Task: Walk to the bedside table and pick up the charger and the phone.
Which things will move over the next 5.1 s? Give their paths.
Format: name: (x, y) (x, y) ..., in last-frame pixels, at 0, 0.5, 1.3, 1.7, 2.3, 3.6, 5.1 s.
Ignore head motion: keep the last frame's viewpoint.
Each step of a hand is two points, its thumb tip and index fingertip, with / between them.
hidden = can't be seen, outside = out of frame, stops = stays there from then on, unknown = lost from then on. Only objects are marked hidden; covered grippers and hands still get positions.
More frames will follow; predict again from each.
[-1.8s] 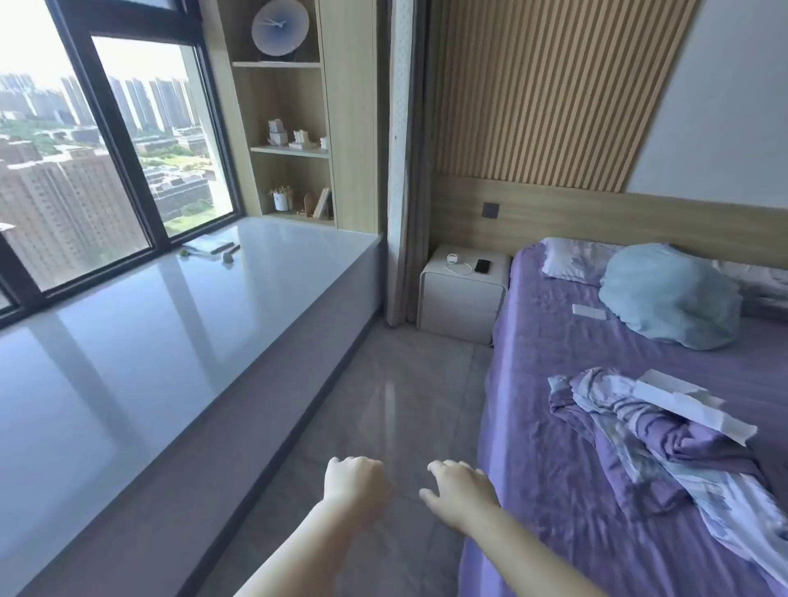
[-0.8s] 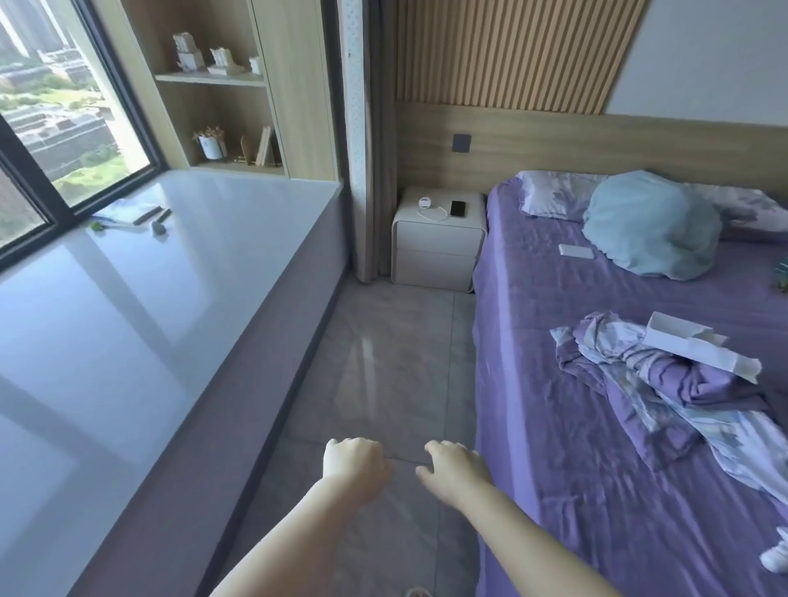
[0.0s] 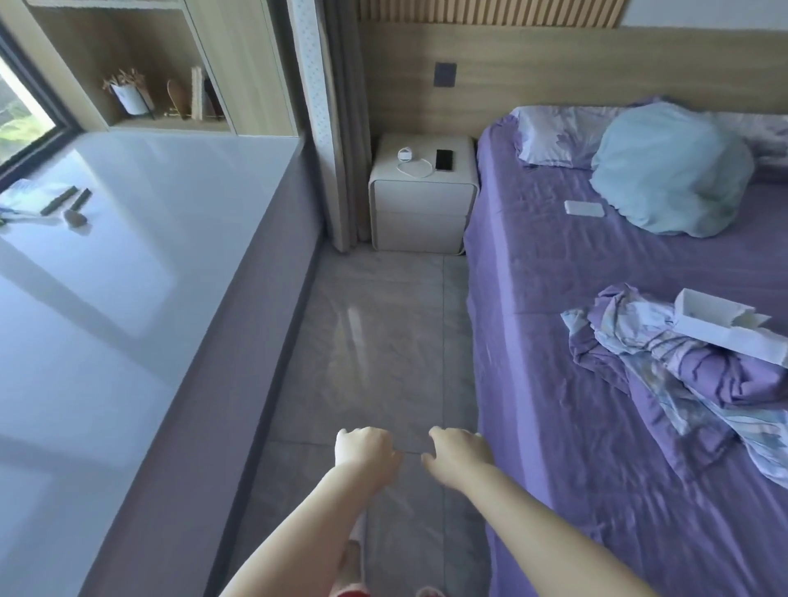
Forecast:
left hand: (389, 446)/(379, 457) (347, 346)/(339, 358) (395, 245)/(387, 255) (397, 206)/(386, 215) (400, 157)/(392, 166) (437, 114)/(428, 123) (405, 160)/(408, 153)
right hand: (426, 450)/(438, 440) (389, 349)/(402, 352) (426, 238)/(433, 243) (424, 205)/(432, 213) (418, 156)/(426, 162) (455, 113)/(459, 119) (431, 155)/(433, 157)

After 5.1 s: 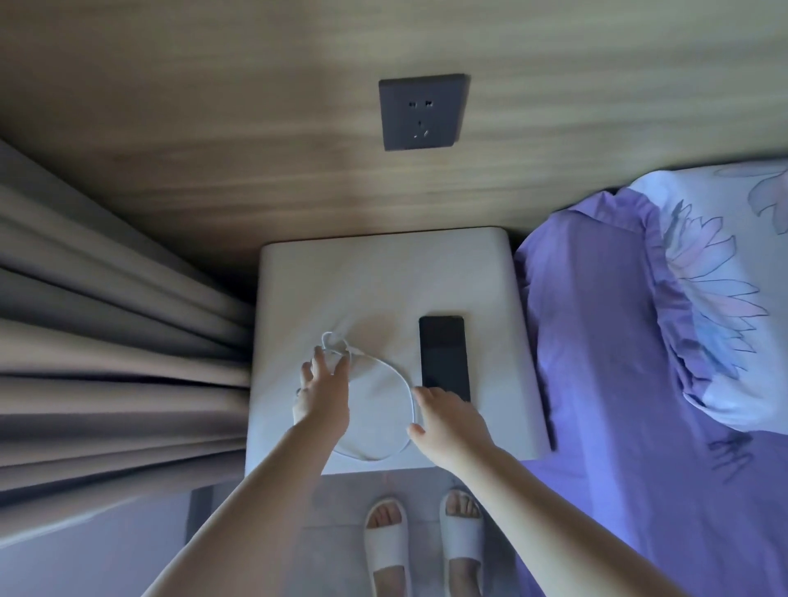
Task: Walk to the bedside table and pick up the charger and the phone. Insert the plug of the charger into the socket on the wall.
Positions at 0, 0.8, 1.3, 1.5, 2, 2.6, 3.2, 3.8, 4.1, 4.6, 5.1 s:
white charger with cable: (330, 363) (394, 354) (401, 337) (398, 334) (400, 350) (369, 320) (395, 222) (437, 129) (430, 129) (424, 134) (421, 130)
left hand: (334, 402)/(343, 354) (384, 337)/(379, 334) (387, 316)/(397, 317) (388, 290)/(401, 309) (426, 363)/(417, 334) (382, 338)/(357, 307) (387, 225)/(425, 238) (460, 242)/(456, 229) (465, 240)/(462, 235) (438, 251)/(449, 254) (425, 250)/(447, 265)
right hand: (412, 416)/(417, 395) (415, 375)/(407, 331) (445, 361)/(433, 358) (442, 384)/(426, 344) (425, 348)/(431, 326) (466, 325)/(471, 310) (414, 243)/(390, 258) (439, 132)/(430, 159) (415, 141)/(429, 156) (419, 139)/(426, 147) (420, 134)/(421, 154)

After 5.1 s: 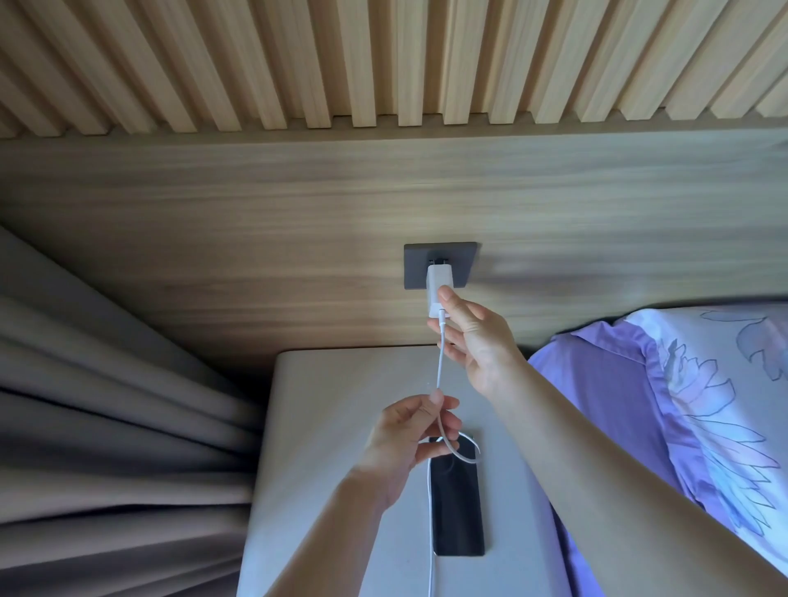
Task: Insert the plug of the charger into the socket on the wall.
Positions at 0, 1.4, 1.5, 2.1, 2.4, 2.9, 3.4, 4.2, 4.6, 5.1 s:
white charger with cable: (440, 289) (441, 284) (440, 286) (441, 288) (440, 287) (439, 288) (439, 289) (439, 281) (436, 276) (431, 273)
left hand: (441, 392)/(462, 408) (435, 391)/(452, 396) (432, 395)/(449, 397) (429, 474)/(439, 481) (386, 410)/(410, 419) (433, 513)/(441, 509) (381, 420)/(389, 411) (397, 476)/(408, 470) (389, 516)/(400, 541) (414, 501)/(426, 501)
right hand: (437, 288)/(437, 302) (467, 354)/(442, 362) (466, 426)/(448, 419) (480, 425)/(469, 412) (397, 544)/(390, 511) (435, 437)/(427, 425) (416, 518)/(404, 504) (456, 501)/(446, 526) (492, 504)/(483, 499) (504, 554)/(492, 546)

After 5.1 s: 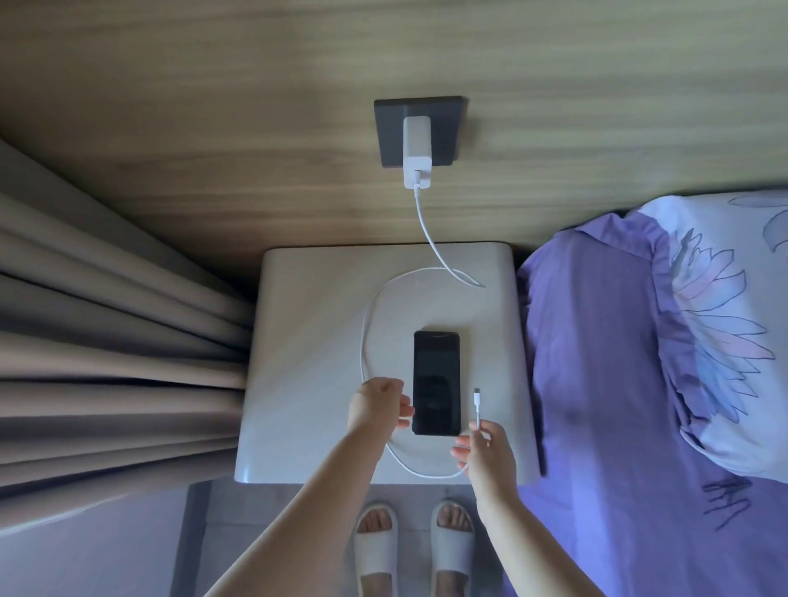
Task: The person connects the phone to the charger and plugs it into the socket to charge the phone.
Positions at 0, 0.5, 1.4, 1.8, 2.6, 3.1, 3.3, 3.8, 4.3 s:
black smartphone: (437, 383) (435, 382) (398, 335) (387, 341) (381, 334) (374, 322) (348, 289) hidden hidden
left hand: (393, 387)/(405, 387) (415, 400)/(418, 396) (394, 347)/(398, 348) (384, 354)/(387, 357) (376, 350)/(381, 344) (366, 340)/(374, 330) (339, 314)/(348, 299) outside unknown
right hand: (477, 435)/(465, 427) (477, 415)/(466, 409) (425, 395)/(418, 403) (406, 402)/(394, 420) (407, 398)/(392, 421) (396, 382)/(380, 412) (376, 374)/(360, 402) outside unknown

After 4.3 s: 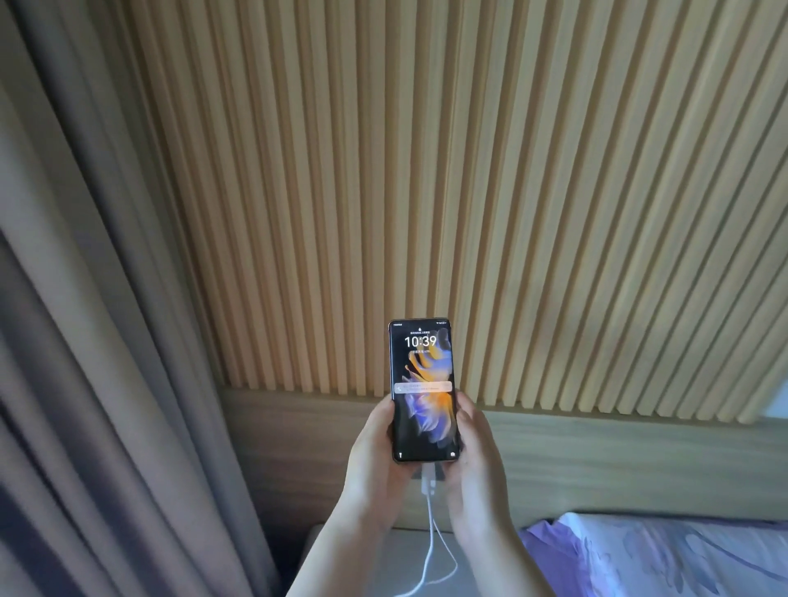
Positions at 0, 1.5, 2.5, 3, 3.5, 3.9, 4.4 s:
black smartphone: (424, 390) (440, 374) (407, 451) (398, 563) outside outside outside
left hand: (404, 404)/(430, 393) (414, 387)/(439, 376) (384, 464)/(399, 442) (380, 573)/(394, 559) outside outside outside
right hand: (452, 414)/(442, 390) (473, 401)/(463, 376) (432, 476)/(428, 451) (418, 591)/(406, 569) outside outside outside

